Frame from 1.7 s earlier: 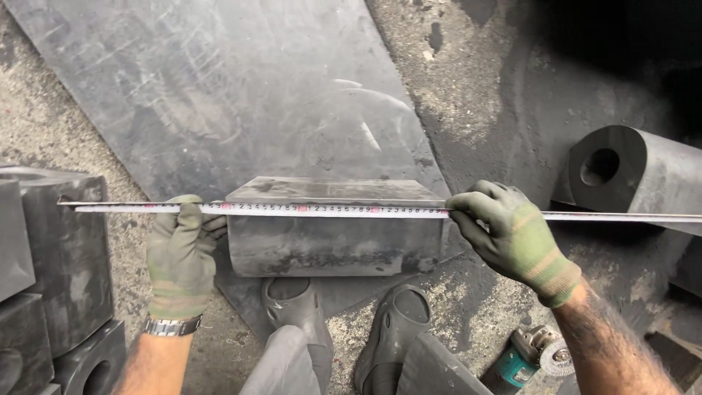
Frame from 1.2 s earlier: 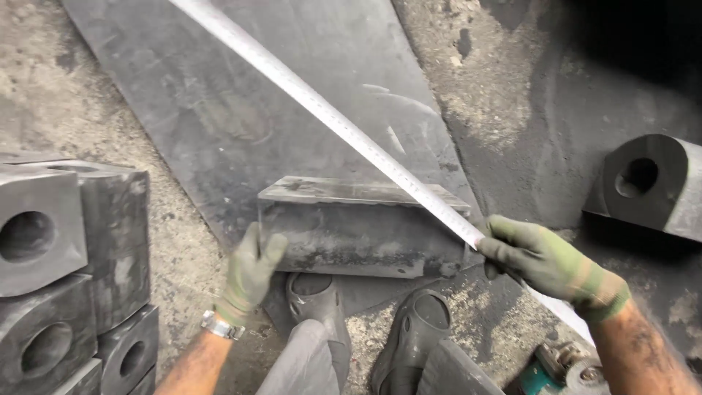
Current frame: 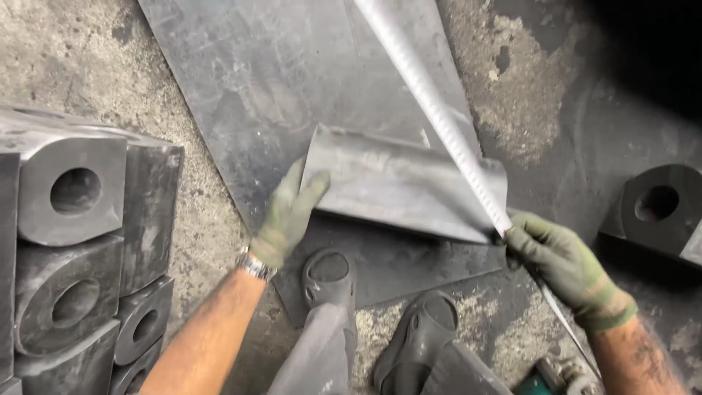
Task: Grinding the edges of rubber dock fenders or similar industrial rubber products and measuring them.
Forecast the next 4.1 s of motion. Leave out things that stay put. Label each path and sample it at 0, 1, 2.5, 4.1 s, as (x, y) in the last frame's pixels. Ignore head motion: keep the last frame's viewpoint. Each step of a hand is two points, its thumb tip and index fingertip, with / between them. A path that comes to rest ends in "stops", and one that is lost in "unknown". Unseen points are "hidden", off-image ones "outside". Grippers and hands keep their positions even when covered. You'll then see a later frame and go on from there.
tape measure: (455, 148) (384, 220) (376, 221) (419, 243)
black D-shaped rubber fender: (406, 184) (392, 206) stops
left hand: (316, 175)/(321, 158) (261, 228)/(261, 210) (265, 211)/(270, 212) (265, 213)/(269, 210)
right hand: (511, 238)/(491, 237) (522, 256)/(520, 242) (530, 241)/(525, 228) (492, 260)/(488, 246)

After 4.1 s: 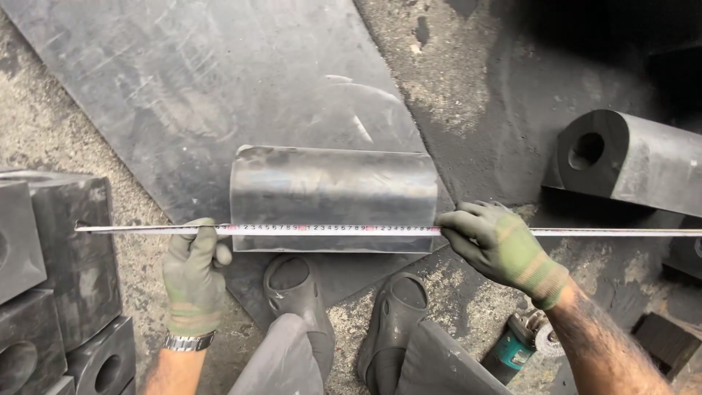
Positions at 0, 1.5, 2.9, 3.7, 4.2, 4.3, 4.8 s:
tape measure: (373, 230) (622, 366) hidden hidden hidden hidden outside
left hand: (209, 229)/(213, 225) (229, 213)/(236, 200) unknown
right hand: (447, 234)/(441, 221) outside unknown

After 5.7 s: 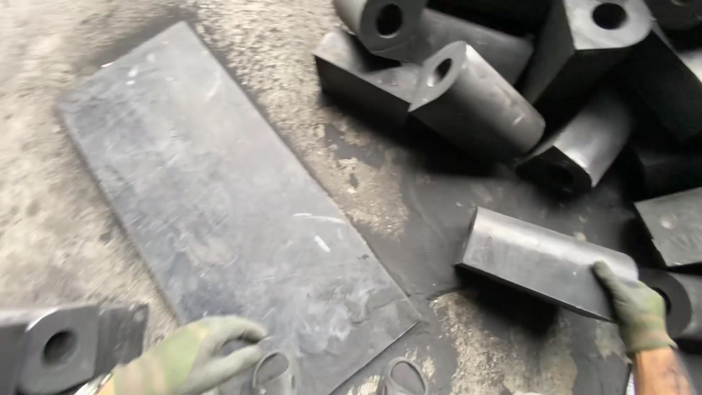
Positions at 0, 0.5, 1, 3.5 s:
black D-shaped rubber fender: (545, 263) (394, 267) (272, 297) (249, 387)
left hand: (256, 349)/(264, 326) (241, 338)/(242, 322) (231, 329)/(234, 312) outside
right hand: (599, 259)/(610, 269) (374, 267)/(401, 239) (252, 306)/(273, 281) unknown

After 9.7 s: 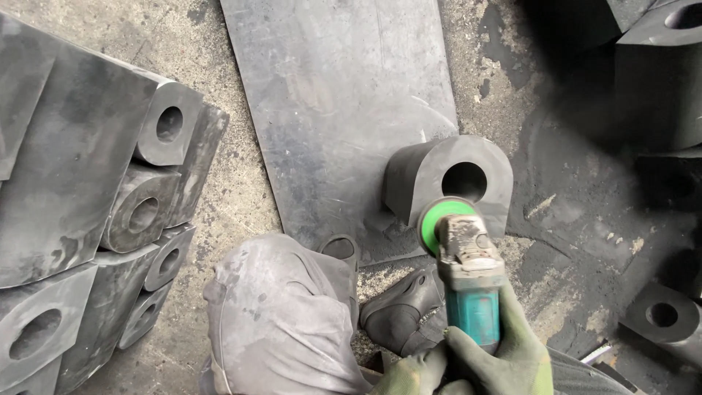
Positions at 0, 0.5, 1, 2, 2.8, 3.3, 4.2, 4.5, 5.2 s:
black D-shaped rubber fender: (452, 184) (452, 184) (452, 184) (452, 184) (453, 195) (432, 227) (436, 233) stops
teal angle grinder: (468, 280) (466, 287) (485, 293) (536, 313) (538, 371) (451, 354) (476, 342) (427, 352) (466, 345)
right hand: (464, 330)/(509, 274) (458, 333)/(502, 276) (462, 338)/(508, 284) (496, 345)/(545, 306) (514, 394)/(544, 360) (428, 389)/(477, 329) (435, 381)/(481, 325) (419, 389)/(463, 325) (432, 382)/(480, 330)

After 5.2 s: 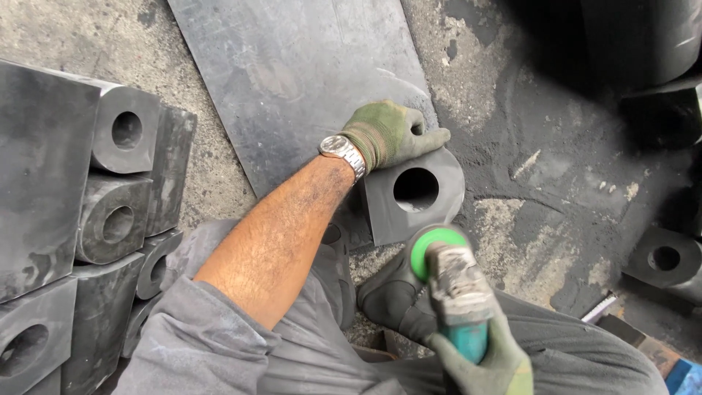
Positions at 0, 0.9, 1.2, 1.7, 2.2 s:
teal angle grinder: (458, 298) (465, 276) (435, 281) (472, 268) (475, 280)
left hand: (447, 138)/(414, 142) (435, 123)/(426, 135) (430, 122)/(428, 137) (436, 125)/(422, 140) (438, 127)/(421, 146)
right hand: (429, 339)/(471, 282) (431, 318)/(467, 262) (409, 325)/(446, 261) (433, 314)/(473, 259) (441, 322)/(482, 268)

